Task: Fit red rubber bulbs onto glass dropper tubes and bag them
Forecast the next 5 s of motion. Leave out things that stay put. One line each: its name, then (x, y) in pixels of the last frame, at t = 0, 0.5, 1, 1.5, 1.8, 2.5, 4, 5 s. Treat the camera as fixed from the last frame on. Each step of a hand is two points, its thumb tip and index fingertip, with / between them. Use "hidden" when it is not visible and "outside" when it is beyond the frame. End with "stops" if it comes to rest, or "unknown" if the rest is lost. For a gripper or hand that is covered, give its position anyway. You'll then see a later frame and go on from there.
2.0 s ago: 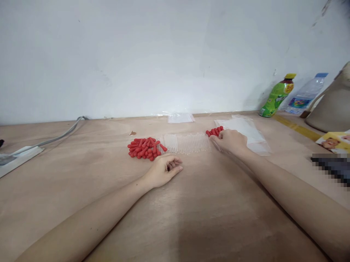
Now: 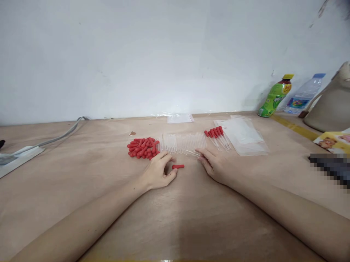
red rubber bulb: (178, 167) (176, 158) (177, 163) (177, 165) (177, 164) (177, 166) (216, 131) hidden
glass dropper tube: (194, 154) (191, 160) (190, 164) (190, 164) (190, 164) (190, 165) (221, 140) hidden
left hand: (176, 170)/(176, 165) (178, 161)/(179, 161) (181, 164)/(183, 165) (181, 167)/(183, 167) (181, 165)/(182, 165) (183, 169)/(183, 166) (178, 165)/(180, 165) (177, 160)/(177, 159)
right hand: (202, 157)/(196, 152) (198, 161)/(196, 163) (195, 164)/(192, 166) (200, 164)/(195, 166) (197, 163)/(194, 166) (195, 164)/(199, 171) (217, 137)/(221, 143) (206, 137)/(208, 142)

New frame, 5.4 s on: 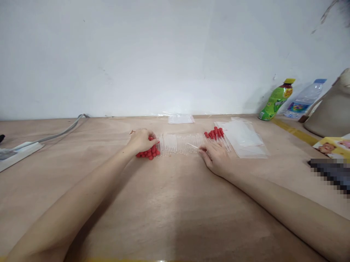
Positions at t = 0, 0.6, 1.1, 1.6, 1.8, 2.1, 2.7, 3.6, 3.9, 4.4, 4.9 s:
red rubber bulb: (151, 138) (151, 129) (176, 157) (174, 157) (175, 158) (177, 162) (177, 165) (177, 164) (193, 143) (216, 131) (204, 134)
glass dropper tube: (195, 147) (193, 151) (192, 155) (189, 158) (189, 159) (189, 162) (190, 165) (188, 164) (203, 150) (223, 136) (215, 137)
left hand: (160, 139)/(156, 141) (157, 124)/(155, 125) (179, 161)/(174, 159) (178, 160)/(178, 154) (179, 160)/(181, 159) (181, 164)/(182, 165) (182, 167)/(183, 166) (182, 167)/(185, 164) (178, 163)/(180, 150) (178, 163)/(180, 162) (178, 163)/(180, 163)
right hand: (202, 151)/(200, 151) (203, 153)/(196, 151) (199, 157)/(195, 156) (195, 160)/(192, 160) (194, 161)/(192, 162) (194, 162)/(191, 164) (195, 164)/(193, 167) (188, 163)/(189, 171) (202, 150)/(205, 157) (222, 135)/(224, 141) (221, 131)/(220, 133)

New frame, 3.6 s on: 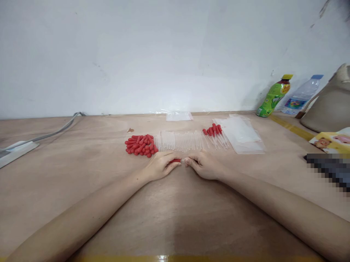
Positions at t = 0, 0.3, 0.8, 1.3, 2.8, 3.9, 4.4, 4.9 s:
red rubber bulb: (176, 161) (191, 140) (214, 128) (203, 131) (213, 127) hidden hidden hidden
glass dropper tube: (186, 161) (201, 147) (221, 133) (213, 134) (222, 128) hidden hidden hidden
red rubber bulb: hidden hidden hidden hidden hidden hidden (147, 145) (178, 158)
left hand: (180, 164)/(183, 161) (176, 160)/(178, 148) (177, 161)/(179, 160) (177, 160)/(179, 160) (180, 165)/(180, 161) (171, 153)/(171, 152) (151, 147)/(150, 148) (175, 156)/(180, 152)
right hand: (187, 160)/(188, 168) (200, 147)/(204, 154) (220, 132)/(222, 138) (219, 128)/(218, 130) (213, 126)/(221, 129) (202, 150)/(202, 153) (204, 150)/(196, 147) (205, 148)/(199, 144)

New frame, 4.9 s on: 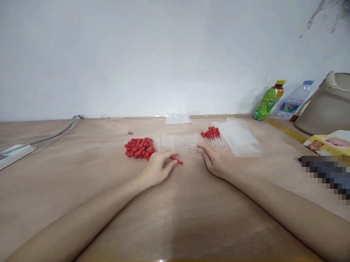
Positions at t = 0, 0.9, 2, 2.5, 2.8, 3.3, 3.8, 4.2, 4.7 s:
red rubber bulb: (177, 161) (176, 163) (175, 164) (175, 166) (174, 166) (188, 143) (212, 131) hidden hidden
glass dropper tube: (196, 147) (188, 163) (188, 163) (187, 165) (186, 166) (199, 148) (219, 137) hidden hidden
left hand: (175, 159)/(179, 155) (180, 164)/(181, 162) (181, 167)/(180, 165) (181, 169)/(181, 166) (181, 169)/(181, 166) (179, 166)/(177, 153) (180, 168)/(180, 162) (179, 168)/(180, 163) (169, 155)/(168, 154)
right hand: (203, 151)/(197, 147) (194, 165)/(191, 165) (196, 163)/(194, 164) (192, 164)/(193, 169) (190, 164)/(195, 172) (202, 151)/(203, 156) (220, 135)/(223, 140) (207, 138)/(209, 142) (202, 141)/(202, 141)

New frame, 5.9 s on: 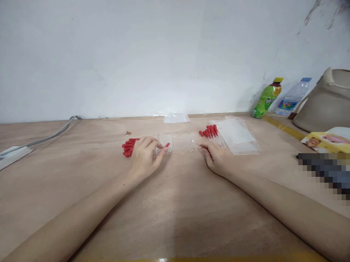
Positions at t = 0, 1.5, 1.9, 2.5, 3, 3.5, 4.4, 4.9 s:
red rubber bulb: (166, 146) (176, 163) (174, 163) (175, 168) (178, 159) (209, 128) hidden hidden
glass dropper tube: (197, 145) (188, 163) (187, 163) (187, 167) (189, 161) hidden hidden hidden
left hand: (165, 149)/(162, 150) (179, 164)/(182, 166) (179, 164)/(179, 164) (180, 170)/(181, 169) (176, 164)/(176, 151) (174, 163)/(175, 163) (174, 163)/(175, 163) (156, 147)/(152, 145)
right hand: (205, 150)/(199, 146) (193, 164)/(189, 165) (193, 164)/(191, 164) (190, 167)/(189, 171) (191, 162)/(190, 166) (207, 133)/(208, 138) (197, 140)/(200, 145) (196, 142)/(199, 143)

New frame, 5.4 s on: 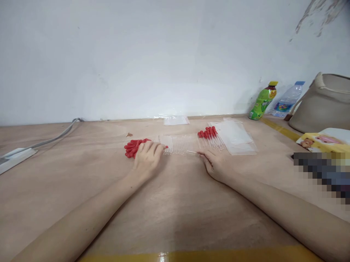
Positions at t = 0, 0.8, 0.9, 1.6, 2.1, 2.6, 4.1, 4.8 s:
red rubber bulb: (165, 147) (174, 159) (174, 161) (175, 162) (175, 165) (178, 164) (195, 135) (195, 135)
glass dropper tube: (194, 152) (187, 160) (187, 161) (186, 161) (187, 164) (189, 163) (201, 144) (201, 144)
left hand: (162, 152)/(164, 150) (177, 161)/(179, 161) (178, 163)/(179, 164) (180, 166)/(180, 164) (181, 169)/(182, 165) (178, 166)/(179, 156) (158, 153)/(154, 151) (155, 148)/(150, 148)
right hand: (203, 156)/(197, 154) (193, 162)/(190, 163) (192, 163)/(190, 165) (192, 162)/(190, 163) (190, 164)/(191, 168) (192, 163)/(191, 165) (204, 154)/(205, 154) (201, 152)/(205, 155)

